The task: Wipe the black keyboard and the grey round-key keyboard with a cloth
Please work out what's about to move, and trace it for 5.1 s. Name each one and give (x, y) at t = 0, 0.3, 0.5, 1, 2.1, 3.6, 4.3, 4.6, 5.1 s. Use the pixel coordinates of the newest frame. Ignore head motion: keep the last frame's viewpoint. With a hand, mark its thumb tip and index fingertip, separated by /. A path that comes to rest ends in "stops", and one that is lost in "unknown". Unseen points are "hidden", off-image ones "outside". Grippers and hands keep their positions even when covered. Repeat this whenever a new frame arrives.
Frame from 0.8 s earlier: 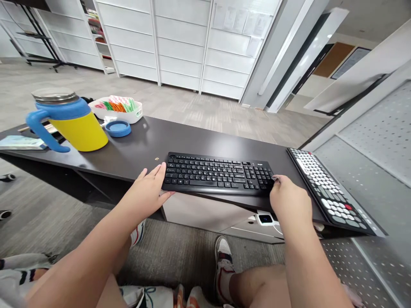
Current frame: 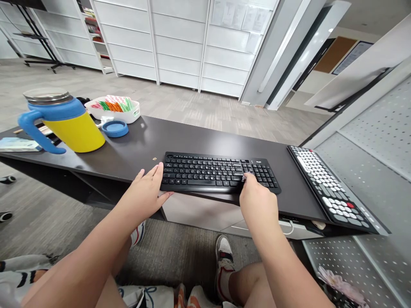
purple patterned cloth: (246, 176) (234, 178) (227, 178) (213, 179) (175, 180) (274, 159) (283, 179) (284, 175) (286, 172)
left hand: (171, 190)/(164, 165) (171, 191)/(164, 165) (174, 192)/(164, 164) (176, 195)/(165, 163) (165, 199)/(163, 173) (161, 188)/(161, 176) (172, 185)/(164, 172) (176, 186)/(160, 165) (175, 190)/(161, 164)
right hand: (250, 186)/(247, 179) (239, 189)/(234, 179) (231, 188)/(225, 180) (213, 189)/(207, 180) (173, 191)/(166, 178) (277, 160)/(279, 160) (283, 178)/(283, 178) (286, 178)/(283, 175) (291, 172)/(287, 169)

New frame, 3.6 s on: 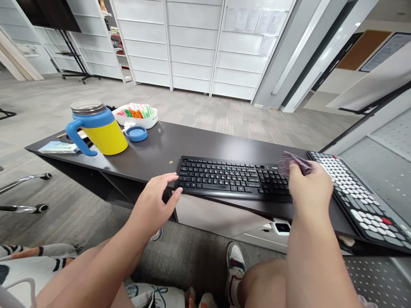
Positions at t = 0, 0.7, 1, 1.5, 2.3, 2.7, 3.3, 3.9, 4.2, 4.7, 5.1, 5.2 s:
black keyboard: (236, 178) (236, 178) (236, 178) (236, 178) (213, 177) (206, 177) (213, 174) (209, 170) (200, 167) stops
purple patterned cloth: (293, 164) (303, 186) (305, 182) (307, 178) (296, 177) (291, 177) (286, 179) (279, 177) (268, 189) (269, 180) (263, 176) (262, 176)
left hand: (179, 189)/(179, 178) (189, 187)/(181, 174) (192, 188)/(177, 167) (191, 192)/(177, 167) (180, 181)/(172, 164) (167, 169)/(162, 158) (261, 200)/(253, 179) (267, 183)/(253, 164) (261, 181)/(248, 173) (258, 162)/(254, 175) stops
right hand: (296, 165)/(299, 166) (304, 185)/(303, 185) (306, 185)/(303, 181) (313, 179)/(307, 176) unknown

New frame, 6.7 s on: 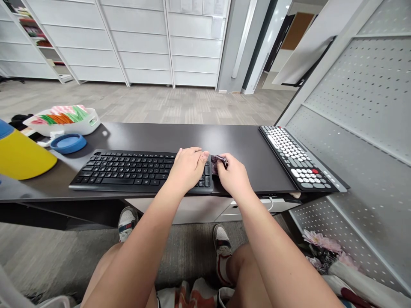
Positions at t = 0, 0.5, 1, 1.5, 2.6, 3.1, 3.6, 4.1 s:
purple patterned cloth: (218, 163) (219, 164) (217, 165) (235, 157) (218, 167) (218, 167) stops
right hand: (220, 161)/(216, 161) (219, 161)/(221, 161) (219, 161)/(219, 160) (234, 157)/(232, 156) (212, 166)/(214, 173) (212, 166)/(213, 173) (217, 167)/(211, 167) (216, 167)/(210, 166)

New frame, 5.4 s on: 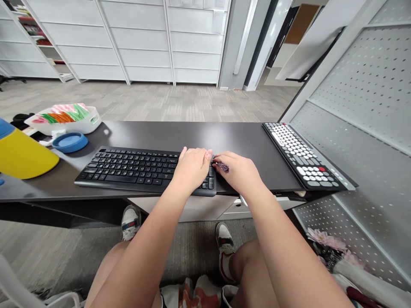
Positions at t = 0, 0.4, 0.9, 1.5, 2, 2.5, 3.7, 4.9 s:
left hand: (209, 152)/(210, 162) (210, 153)/(210, 162) (210, 152)/(210, 164) (209, 152)/(211, 161) (210, 153)/(210, 163) (210, 152)/(211, 162) (217, 198)/(216, 175) (217, 193)/(216, 179)
right hand: (217, 164)/(214, 163) (220, 165)/(212, 164) (220, 166)/(212, 166) (221, 166)/(214, 163) (219, 167)/(211, 166) (221, 165)/(214, 163) (211, 154)/(214, 166) (202, 152)/(208, 159)

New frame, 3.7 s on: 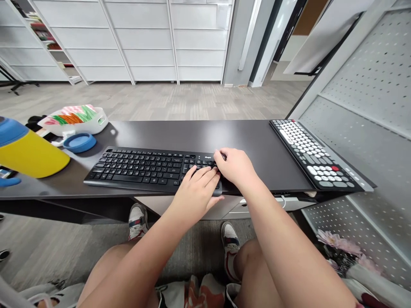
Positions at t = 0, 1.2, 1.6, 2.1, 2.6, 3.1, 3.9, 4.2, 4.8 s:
purple patterned cloth: (223, 157) hidden hidden hidden hidden hidden (209, 157) stops
left hand: (223, 197)/(221, 174) (222, 193)/(221, 178) (222, 193)/(220, 180) (220, 192)/(218, 186) (220, 192)/(218, 186) (220, 192)/(218, 185) stops
right hand: (216, 152)/(219, 165) (207, 151)/(212, 157) (205, 153)/(211, 157) (205, 154)/(210, 158) (207, 154)/(214, 157) (209, 154)/(216, 158) (204, 154)/(210, 157) (205, 154)/(210, 157) (206, 155)/(210, 161)

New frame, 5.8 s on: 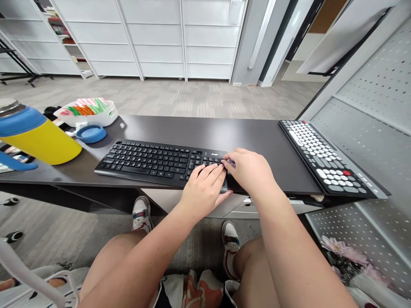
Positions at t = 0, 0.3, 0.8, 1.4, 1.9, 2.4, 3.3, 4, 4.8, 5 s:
black keyboard: (162, 164) (162, 164) (162, 164) (162, 164) (162, 164) (162, 164) (164, 169) (175, 171) (192, 171) (197, 171)
purple patterned cloth: (231, 163) (231, 162) (231, 163) (241, 160) (223, 180) (226, 166) (209, 158) (200, 161) (213, 154) (220, 151)
left hand: (230, 191)/(228, 171) (230, 191)/(229, 172) (230, 191)/(227, 172) (234, 193)/(227, 171) (217, 176)/(216, 173) (183, 163)/(180, 158) (116, 162)/(105, 159) (146, 189)/(119, 162) (167, 193)/(136, 170) (170, 193)/(142, 169)
right hand: (226, 161)/(226, 163) (230, 159)/(226, 160) (228, 161)/(227, 162) (232, 150)/(230, 147) (215, 160)/(209, 155) (226, 154)/(222, 161) (210, 165)/(207, 159) (201, 166)/(198, 160) (211, 152)/(214, 157) (217, 149)/(219, 157)

